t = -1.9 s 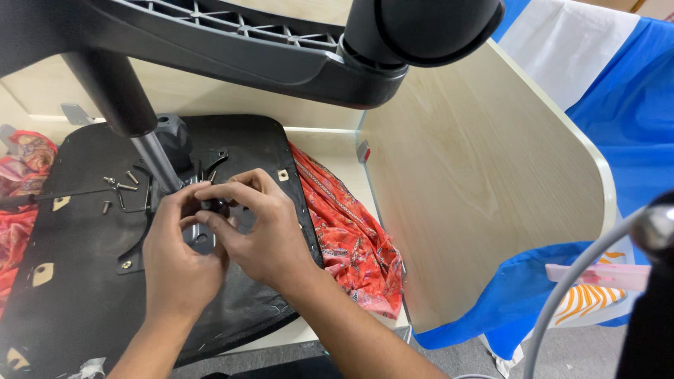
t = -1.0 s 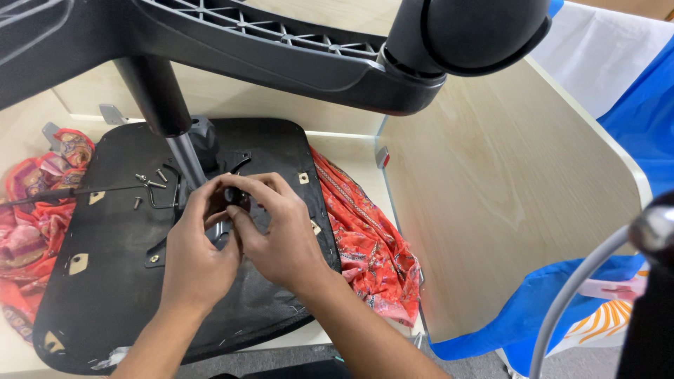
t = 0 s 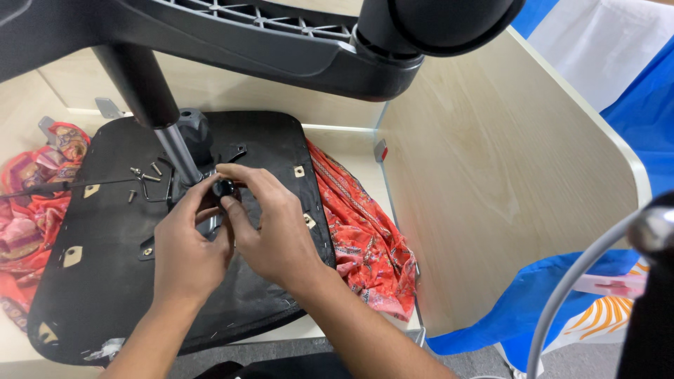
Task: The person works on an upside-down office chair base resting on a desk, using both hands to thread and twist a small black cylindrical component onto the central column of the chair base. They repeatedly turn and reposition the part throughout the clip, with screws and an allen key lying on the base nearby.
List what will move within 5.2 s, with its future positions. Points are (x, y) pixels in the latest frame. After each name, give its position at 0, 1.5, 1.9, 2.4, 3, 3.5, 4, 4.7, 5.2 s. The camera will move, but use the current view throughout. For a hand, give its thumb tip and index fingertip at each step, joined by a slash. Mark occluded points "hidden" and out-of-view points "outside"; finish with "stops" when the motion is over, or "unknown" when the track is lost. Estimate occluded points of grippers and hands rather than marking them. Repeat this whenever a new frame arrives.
small black cylindrical knob: (224, 189) (228, 198) (223, 194) (225, 195) (228, 200) (235, 200) (221, 204) (225, 200) (227, 204)
left hand: (236, 211)/(224, 175) (238, 216)/(224, 191) (236, 212)/(225, 187) (231, 213)/(221, 189) (235, 219)/(223, 189) (239, 222)/(228, 193) (224, 217)/(214, 187) (229, 222)/(221, 195) (234, 219)/(220, 195)
right hand: (228, 203)/(224, 169) (214, 214)/(216, 182) (211, 212)/(214, 180) (217, 206)/(214, 177) (224, 211)/(220, 182) (227, 209)/(228, 186) (211, 215)/(205, 191) (211, 216)/(209, 187) (214, 224)/(217, 190)

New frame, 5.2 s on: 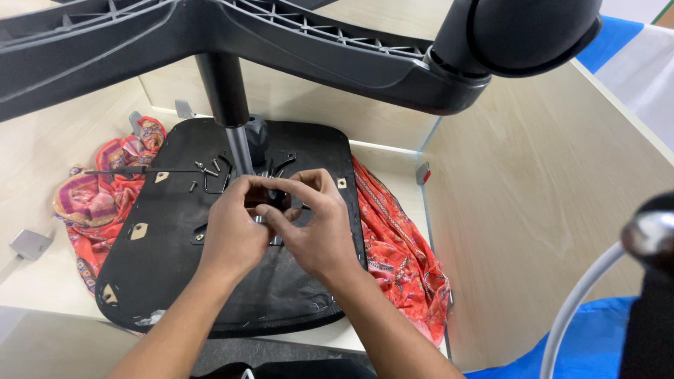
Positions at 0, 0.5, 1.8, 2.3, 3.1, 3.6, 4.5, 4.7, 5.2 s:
small black cylindrical knob: (278, 198) (273, 187) (277, 195) (284, 190) (272, 191) (276, 186) (271, 191) (271, 184) (260, 188)
left hand: (282, 213)/(272, 189) (281, 214)/(273, 175) (280, 210)/(272, 186) (285, 209)/(274, 174) (286, 210)/(276, 186) (277, 210)/(275, 183) (270, 212)/(258, 190) (277, 206)/(267, 172) (263, 211)/(255, 185)
right hand: (267, 214)/(273, 184) (273, 200)/(268, 171) (273, 203)/(268, 175) (275, 199)/(276, 171) (264, 200)/(266, 176) (268, 196)/(265, 167) (257, 202)/(263, 174) (264, 192)/(260, 161) (261, 198)/(257, 168)

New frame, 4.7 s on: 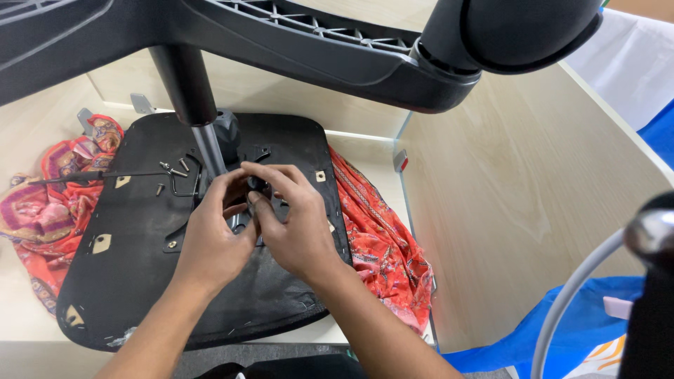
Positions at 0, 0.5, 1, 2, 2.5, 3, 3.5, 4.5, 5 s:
left hand: (264, 207)/(252, 173) (250, 213)/(239, 187) (257, 218)/(249, 186) (266, 213)/(257, 192) (257, 206)/(244, 184) (254, 208)/(248, 174) (268, 202)/(262, 161) (272, 207)/(258, 187) (264, 207)/(254, 177)
right hand: (251, 195)/(244, 161) (248, 201)/(242, 170) (242, 205)/(243, 171) (235, 206)/(239, 178) (240, 207)/(238, 181) (242, 194)/(235, 170) (259, 191)/(254, 164) (253, 204)/(259, 175) (262, 196)/(264, 171)

